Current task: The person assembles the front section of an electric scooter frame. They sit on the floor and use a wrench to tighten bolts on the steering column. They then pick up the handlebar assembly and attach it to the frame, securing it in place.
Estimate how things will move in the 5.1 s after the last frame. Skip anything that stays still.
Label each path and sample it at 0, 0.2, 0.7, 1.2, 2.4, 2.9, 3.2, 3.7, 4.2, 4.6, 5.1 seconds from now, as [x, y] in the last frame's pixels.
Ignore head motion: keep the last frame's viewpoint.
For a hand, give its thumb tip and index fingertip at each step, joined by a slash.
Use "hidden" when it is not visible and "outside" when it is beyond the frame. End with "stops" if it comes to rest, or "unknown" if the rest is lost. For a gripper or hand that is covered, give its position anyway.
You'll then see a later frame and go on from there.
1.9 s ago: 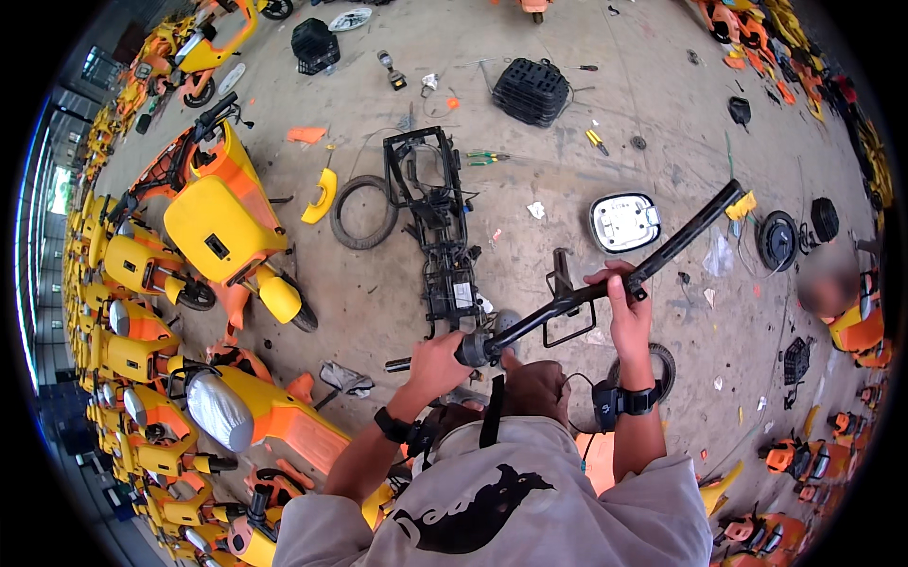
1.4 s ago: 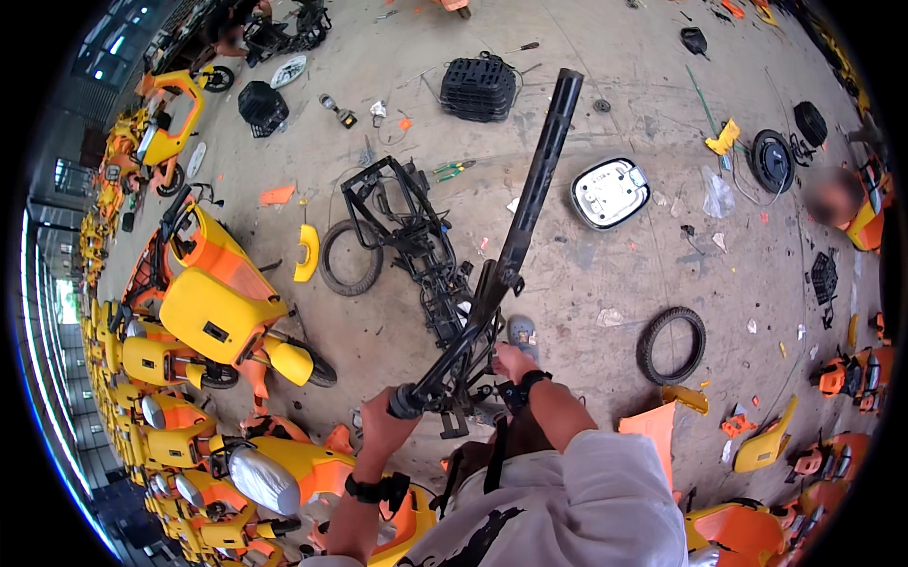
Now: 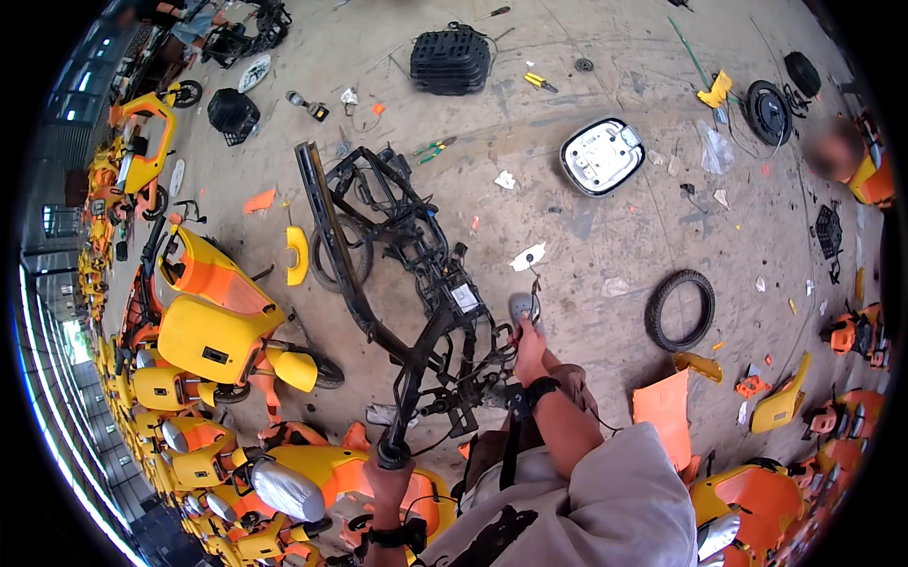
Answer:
black scooter handlebar: [416, 354] [418, 359] [429, 375] [396, 462] [373, 420] [379, 417] [371, 408] [393, 400] [398, 410] [391, 423] [388, 415]
oval display unit with cable: [528, 257] [551, 269] hidden hidden hidden hidden hidden hidden [482, 323] [510, 339] [510, 330]
left hand: [411, 457]/[398, 450] [412, 459]/[396, 449] [408, 480]/[396, 469] [378, 516]/[366, 506] [365, 505]/[351, 500] [380, 511]/[367, 507] [370, 503]/[358, 501] [381, 501]/[367, 496] [377, 500]/[364, 494] [355, 500]/[345, 499] [336, 490]/[329, 479]
right hand: [522, 314]/[517, 324] [508, 300]/[504, 301] [490, 307]/[474, 265] [384, 357]/[380, 375] [434, 389]/[392, 360] [444, 386]/[424, 382] [418, 387]/[412, 383] [421, 386]/[423, 378] [479, 379]/[474, 376] [477, 398]/[473, 395] [473, 401]/[470, 397]

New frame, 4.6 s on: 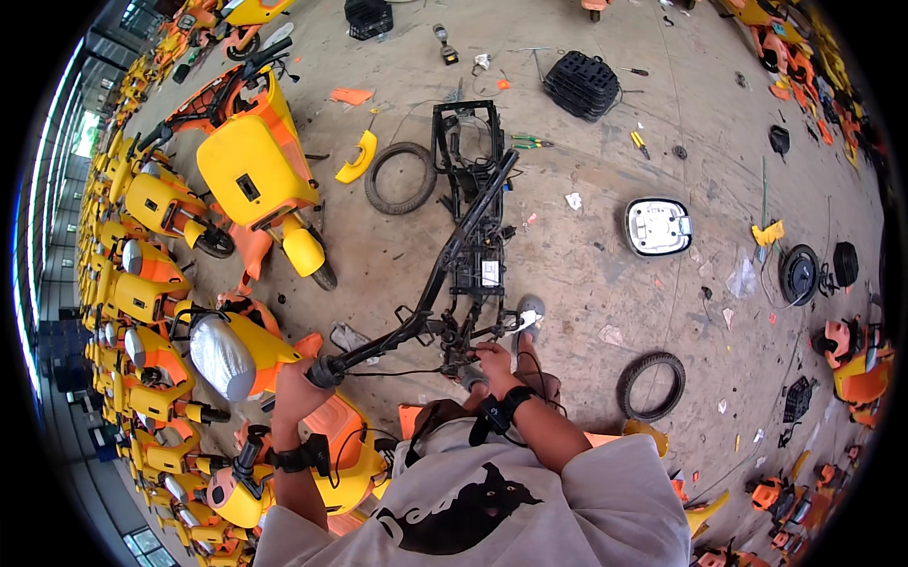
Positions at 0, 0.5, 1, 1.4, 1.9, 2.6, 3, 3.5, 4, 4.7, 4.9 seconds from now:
black scooter handlebar: [418, 320] [425, 310] [428, 310] [429, 309] [429, 307] [411, 309] [422, 303] [423, 301] [419, 305] [431, 302] [426, 308]
oval display unit with cable: [524, 320] [529, 314] [529, 312] [527, 318] [525, 323] [519, 325] [527, 333] [529, 334] [524, 333] [498, 356] [500, 353]
left hand: [334, 381]/[323, 376] [324, 360]/[323, 346] [318, 342]/[316, 326] [318, 331]/[317, 315] [323, 319]/[324, 305] [328, 311]/[330, 296] [336, 296]/[336, 277] [340, 290]/[335, 276] [337, 295]/[331, 281] [340, 291]/[336, 270] [333, 329]/[316, 323]
right hand: [479, 350]/[476, 347] [475, 352]/[474, 347] [471, 351]/[470, 344] [474, 353]/[473, 345] [474, 356]/[472, 349] [471, 348]/[469, 342] [475, 350]/[470, 340] [473, 353]/[472, 341] [472, 367]/[481, 344] [481, 372]/[482, 365] [482, 371]/[483, 367]

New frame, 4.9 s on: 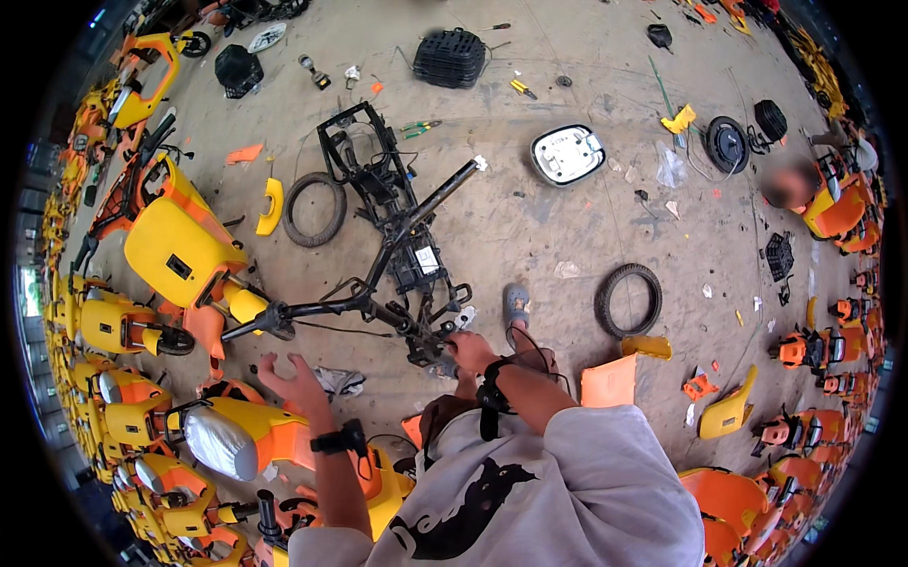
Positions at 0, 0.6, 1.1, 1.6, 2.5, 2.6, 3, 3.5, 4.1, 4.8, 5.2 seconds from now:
oval display unit with cable: [458, 322] [487, 323] [486, 331] [456, 355] [368, 398] [370, 387] [406, 384] [413, 392] [412, 390] [408, 397] [405, 420]
left hand: [290, 357]/[272, 356] [430, 402]/[427, 400] [452, 384]/[447, 366] [472, 380]/[466, 372] [371, 385]/[368, 389] [364, 377]/[360, 382] [387, 391]/[379, 384] [392, 389]/[389, 391] [402, 397]/[398, 395] [402, 403]/[384, 389] [398, 423]/[387, 415]
right hand: [450, 346]/[449, 342] [454, 359]/[455, 354] [457, 368]/[455, 362] [461, 347]/[450, 344] [605, 272]/[600, 274] [620, 292]/[616, 294] [621, 366]/[617, 365] [602, 371]/[598, 368] [597, 378]/[592, 376] [587, 338]/[584, 337] [585, 323]/[581, 322]

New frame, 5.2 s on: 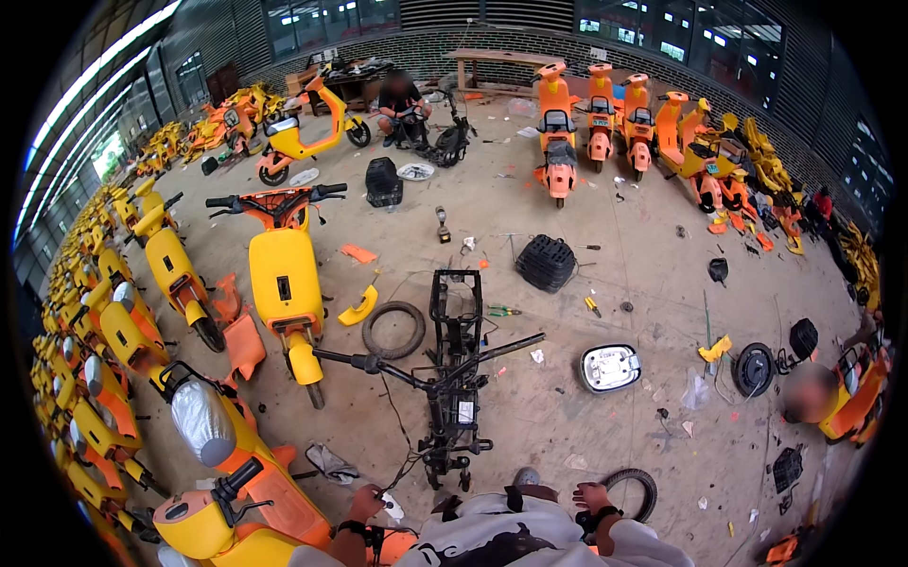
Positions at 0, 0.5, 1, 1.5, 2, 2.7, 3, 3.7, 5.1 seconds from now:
oval display unit with cable: [392, 506] [390, 509] [400, 496] [412, 488] [411, 480] [423, 491] [447, 469] [455, 483] [505, 462]
left hand: [385, 504]/[379, 495] [386, 504]/[379, 496] [388, 491]/[384, 477] [397, 485]/[391, 479] [389, 477]/[385, 466] [410, 459]/[407, 453] [427, 439]/[423, 432] [428, 422]/[424, 415] [488, 468]/[504, 435]
right hand: [580, 487]/[577, 487] [588, 492]/[585, 493] [584, 487]/[580, 487] [581, 486]/[579, 486] [580, 485]/[577, 486] [555, 451]/[551, 454] [461, 469]/[457, 459] [439, 461]/[436, 458] [518, 413]/[513, 413]

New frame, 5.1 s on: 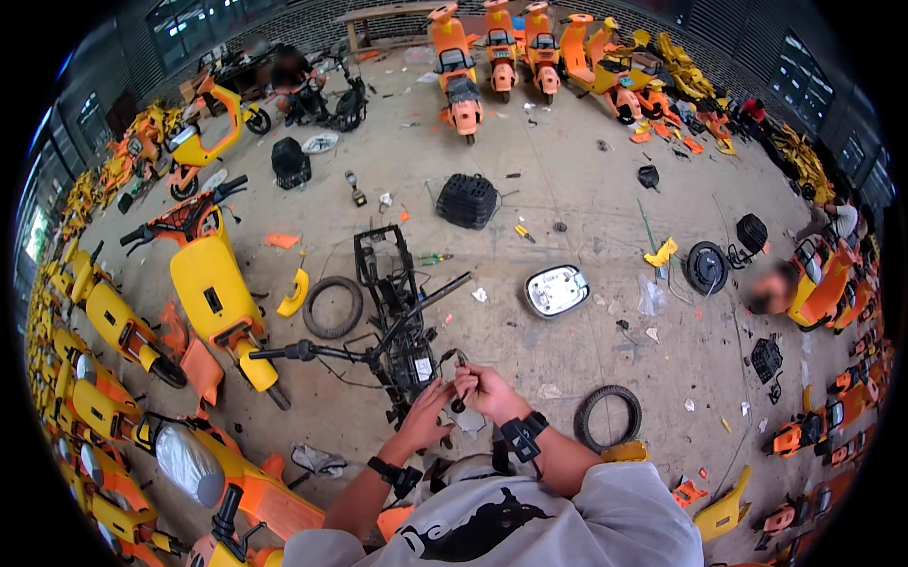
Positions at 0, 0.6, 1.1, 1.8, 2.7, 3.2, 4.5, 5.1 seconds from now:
oval display unit with cable: [467, 417] [406, 421] [405, 439] [417, 424] [348, 426] [373, 385] [365, 371] [363, 363]
left hand: [452, 426]/[457, 389] [388, 411]/[430, 425] [381, 406]/[425, 435] [382, 443]/[397, 439] [327, 450]/[339, 447] [358, 413]/[370, 410] [350, 395]/[359, 395] [351, 390]/[359, 389]
right hand: [465, 362]/[459, 364] [469, 362]/[458, 367] [448, 395]/[434, 386] [436, 394]/[431, 400] [594, 404]/[590, 407] [599, 422]/[596, 424] [598, 434]/[592, 435] [597, 435]/[591, 435]

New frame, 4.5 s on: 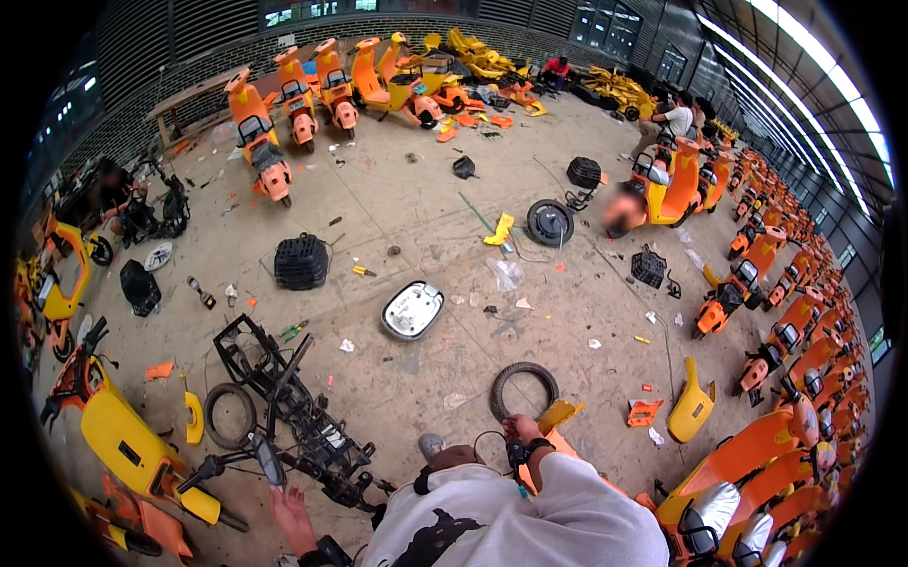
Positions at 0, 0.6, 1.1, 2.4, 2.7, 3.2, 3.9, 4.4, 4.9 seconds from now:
oval display unit with cable: [270, 462] [265, 456] [265, 453] [260, 445] [263, 443] [260, 442] [262, 434] stops
left hand: [270, 489]/[278, 486] [268, 485]/[275, 480] [268, 480]/[274, 473] [266, 472]/[275, 464] [265, 470]/[275, 462] [264, 469]/[274, 461] [263, 462]/[272, 453] [262, 457]/[275, 447] [261, 464]/[273, 459]
right hand: [511, 416]/[505, 419] [510, 416]/[505, 420] [509, 418]/[503, 420] [507, 416]/[502, 420] [508, 416]/[503, 420] [507, 418]/[502, 420] [508, 416]/[504, 418] [505, 418]/[502, 420] [429, 395]/[426, 395]

